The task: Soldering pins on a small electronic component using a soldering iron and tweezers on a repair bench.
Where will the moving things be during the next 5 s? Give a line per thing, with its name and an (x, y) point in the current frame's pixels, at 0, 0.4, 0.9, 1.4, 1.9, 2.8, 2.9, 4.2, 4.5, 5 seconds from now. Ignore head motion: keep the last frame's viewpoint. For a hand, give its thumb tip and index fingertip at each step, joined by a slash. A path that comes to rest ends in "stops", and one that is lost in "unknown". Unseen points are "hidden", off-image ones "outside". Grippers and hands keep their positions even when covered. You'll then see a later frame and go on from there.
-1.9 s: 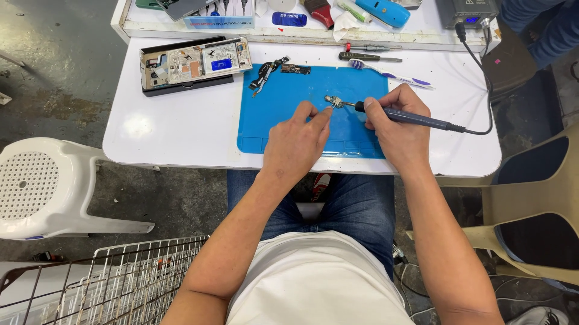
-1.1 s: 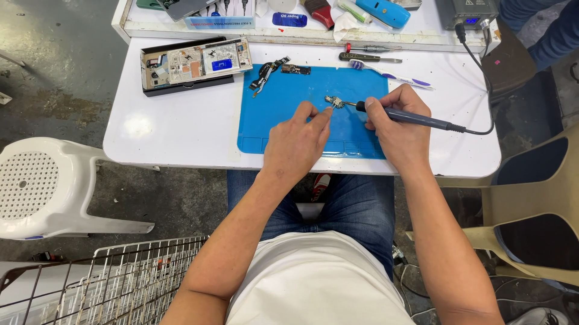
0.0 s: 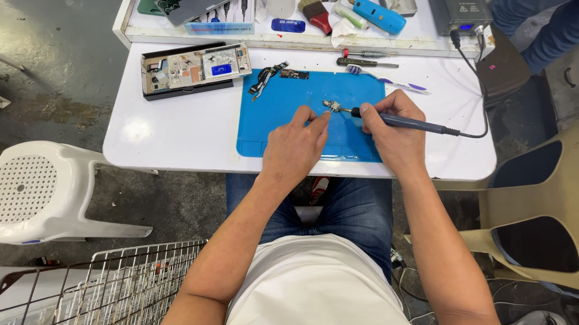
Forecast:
right hand: (366, 106)/(374, 112) (366, 108)/(375, 114) (384, 101)/(389, 115) (368, 108)/(377, 111) (367, 103)/(373, 112) stops

